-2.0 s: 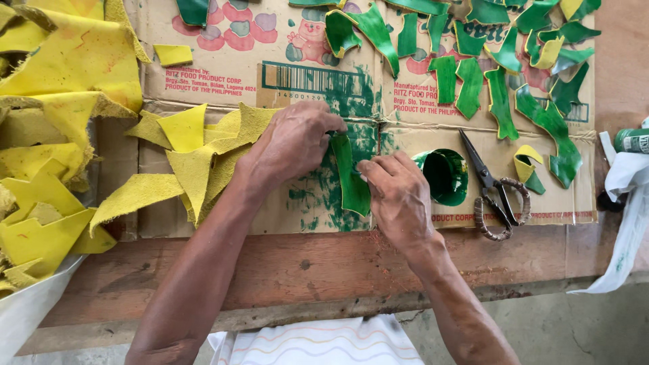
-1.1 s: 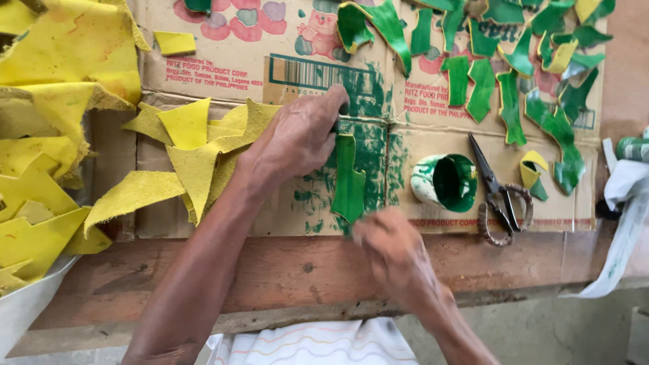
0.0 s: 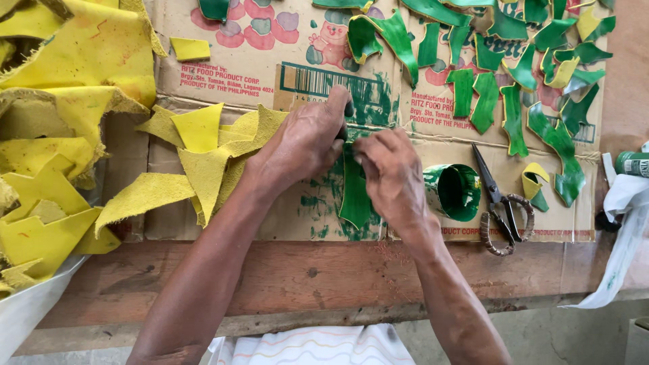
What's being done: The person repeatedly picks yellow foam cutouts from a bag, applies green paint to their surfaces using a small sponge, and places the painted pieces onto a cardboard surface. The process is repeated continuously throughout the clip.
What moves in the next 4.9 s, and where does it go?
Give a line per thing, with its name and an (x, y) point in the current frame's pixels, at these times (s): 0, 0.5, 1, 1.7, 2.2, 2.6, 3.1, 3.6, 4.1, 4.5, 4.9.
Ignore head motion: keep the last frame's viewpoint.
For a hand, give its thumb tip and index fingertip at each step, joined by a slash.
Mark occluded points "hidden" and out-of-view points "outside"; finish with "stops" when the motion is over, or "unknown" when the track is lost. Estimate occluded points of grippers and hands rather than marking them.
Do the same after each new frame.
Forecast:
small green-stained sponge: (357, 152) (350, 165) (367, 257) (388, 240) (383, 234) (380, 235) (380, 242) (412, 243) (407, 242) (410, 247) (402, 242)
short green foam cutout: (353, 189) (349, 191) (353, 182) (348, 91) (328, 17) (314, 12) stops
long foam cutout with triangular end: (264, 128) (264, 128) (264, 128) (264, 128) (264, 128) (264, 128) (310, 96) (349, 175) (347, 181) (368, 157) (357, 149)
left hand: (336, 141)/(342, 106) (337, 137)/(340, 103) (341, 157)/(338, 120) (331, 138)/(335, 60) (271, 32)/outside (286, 32)/(313, 8) (295, 100)/(302, 88) (339, 135)/(343, 100) (330, 178)/(326, 148) (347, 145)/(365, 131) (341, 173)/(332, 120)
right hand: (364, 157)/(355, 149) (351, 163)/(347, 160) (374, 265)/(376, 253) (392, 243)/(402, 235) (382, 239)/(390, 229) (382, 240)/(392, 229) (382, 249)/(390, 238) (415, 248)/(424, 239) (407, 250)/(416, 240) (410, 254)/(422, 245) (404, 249)/(414, 238)

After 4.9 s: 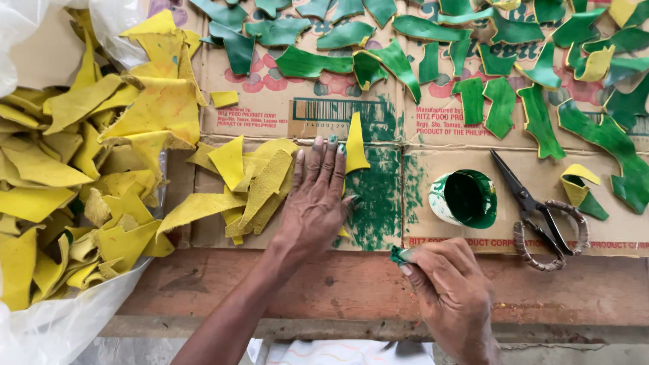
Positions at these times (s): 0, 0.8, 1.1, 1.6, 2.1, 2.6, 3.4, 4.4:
small green-stained sponge: (399, 255) (412, 215) (445, 240) (488, 217) (458, 193) (474, 190) (344, 151) (343, 197)
long foam cutout with triangular end: (352, 169) (340, 181) (358, 145) (333, 224) (348, 186) (352, 182) (338, 184) (331, 184)
left hand: (352, 195)/(338, 148) (345, 282)/(337, 258) (373, 203)/(361, 154) (388, 157)/(384, 104) (340, 236)/(334, 205) (365, 244)/(352, 196) (359, 266)/(348, 215) (351, 264)/(341, 228)
right hand: (403, 264)/(409, 251) (406, 221)/(412, 209) (444, 251)/(456, 238) (494, 223)/(503, 215) (463, 200)/(463, 192) (481, 200)/(483, 184) (352, 154)/(348, 146) (353, 201)/(346, 195)

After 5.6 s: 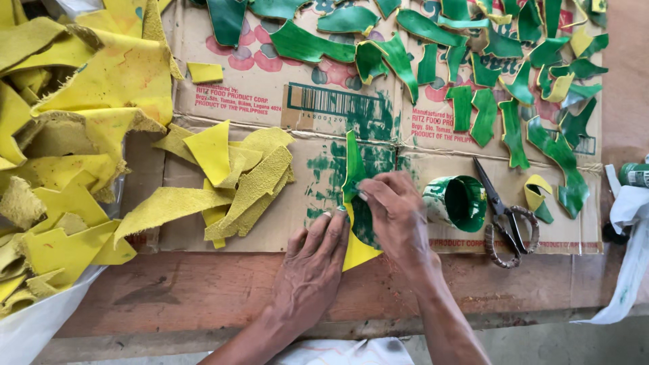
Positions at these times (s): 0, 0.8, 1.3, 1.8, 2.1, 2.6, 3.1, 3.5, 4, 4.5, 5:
small green-stained sponge: (358, 190) (347, 141) (349, 215) (354, 210) (353, 164) (355, 206) (352, 217) (359, 180) (375, 197) (368, 210) (354, 227)
long foam cutout with triangular end: (350, 195) (349, 196) (351, 195) (353, 192) (353, 174) (352, 169) (355, 158) (351, 157) (358, 178) (351, 191) (350, 194)
left hand: (330, 263)/(342, 219) (332, 269)/(339, 223) (322, 235)/(327, 187) (334, 166)/(365, 154) (329, 161)/(363, 134) (327, 152)/(359, 133) (331, 136)/(349, 115) (330, 146)/(355, 123) (334, 161)/(368, 165) (339, 186)/(357, 180) (336, 193)/(352, 182)
right hand: (365, 193)/(362, 185) (351, 147)/(350, 138) (359, 226)/(350, 213) (367, 217)/(357, 206) (362, 168)/(355, 158) (356, 207)/(350, 200) (356, 214)/(349, 208) (364, 186)/(360, 176) (375, 200)/(375, 188) (368, 214)/(369, 205) (357, 230)/(356, 223)

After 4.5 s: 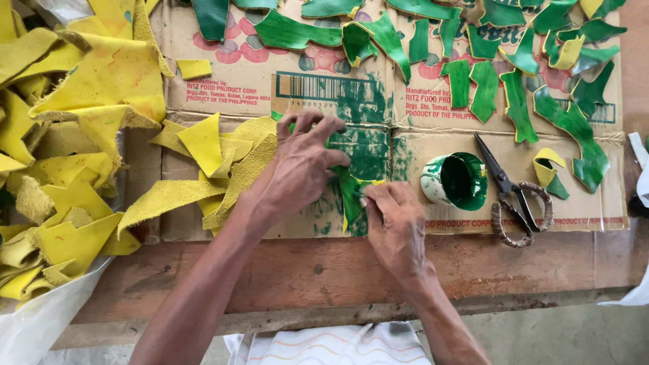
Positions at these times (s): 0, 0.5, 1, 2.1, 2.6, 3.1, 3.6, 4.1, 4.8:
small green-stained sponge: (362, 196) (349, 214) (347, 209) (377, 183) (376, 183) (346, 194) (387, 174) (363, 123) (322, 101)
long foam cutout with triangular end: (343, 177) (342, 181) (343, 181) (345, 179) (343, 180) (338, 174) (348, 170) (342, 165) (330, 154)
left hand: (331, 173)/(349, 166) (330, 181)/(344, 168) (332, 180)/(347, 167) (318, 181)/(344, 167) (318, 183)/(343, 167) (316, 175)/(346, 163) (321, 194)/(340, 177) (335, 179)/(330, 154) (340, 196)/(325, 151)
right hand: (363, 200)/(363, 191) (352, 217)/(351, 209) (351, 213)/(349, 204) (378, 188)/(381, 179) (374, 185)/(379, 175) (351, 195)/(342, 192) (388, 177)/(387, 165) (368, 128)/(366, 112) (334, 105)/(324, 92)

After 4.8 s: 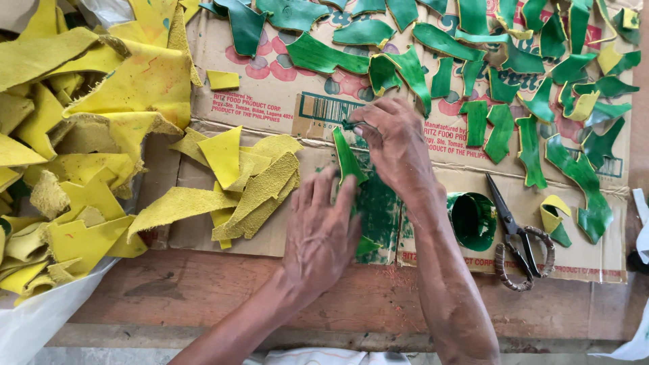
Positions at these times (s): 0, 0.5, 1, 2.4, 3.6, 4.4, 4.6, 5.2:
small green-stained sponge: (350, 125) (342, 124) (335, 132) (345, 160) (337, 132) (338, 147) (330, 205) (346, 248)
long foam cutout with triangular end: (353, 177) (348, 184) (347, 185) (340, 201) (338, 198) (337, 199) (339, 189) (346, 208)
left hand: (358, 220)/(349, 174) (357, 252)/(352, 198) (366, 253)/(351, 195) (329, 213)/(327, 166) (328, 218)/(314, 161) (326, 216)/(313, 162) (323, 216)/(314, 164) (329, 208)/(362, 197)
right hand: (361, 130)/(354, 117) (355, 129)/(346, 114) (345, 133)/(335, 124) (353, 163)/(347, 153) (346, 135)/(338, 123) (347, 154)/(337, 141) (346, 212)/(333, 200) (366, 267)/(344, 242)

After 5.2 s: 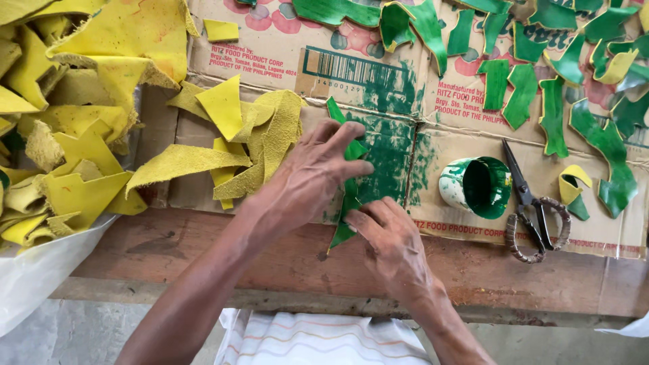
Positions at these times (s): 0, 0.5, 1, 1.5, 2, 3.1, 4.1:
small green-stained sponge: (350, 222) (351, 211) (352, 199) (368, 202) (343, 200) (390, 261) (397, 250)
long foam cutout with triangular end: (351, 179) (351, 177) (348, 171) (348, 164) (349, 162) (361, 175) (413, 152)
left hand: (333, 179)/(368, 169) (336, 169)/(364, 168) (341, 158)/(358, 168) (340, 148)/(357, 157) (338, 154)/(355, 154) (344, 157)/(363, 165) (375, 149)/(394, 147)
right hand: (370, 242)/(348, 215) (406, 212)/(398, 204) (362, 210)/(349, 199) (385, 209)/(370, 198) (352, 205)/(338, 197) (402, 268)/(402, 258) (402, 250)/(411, 246)

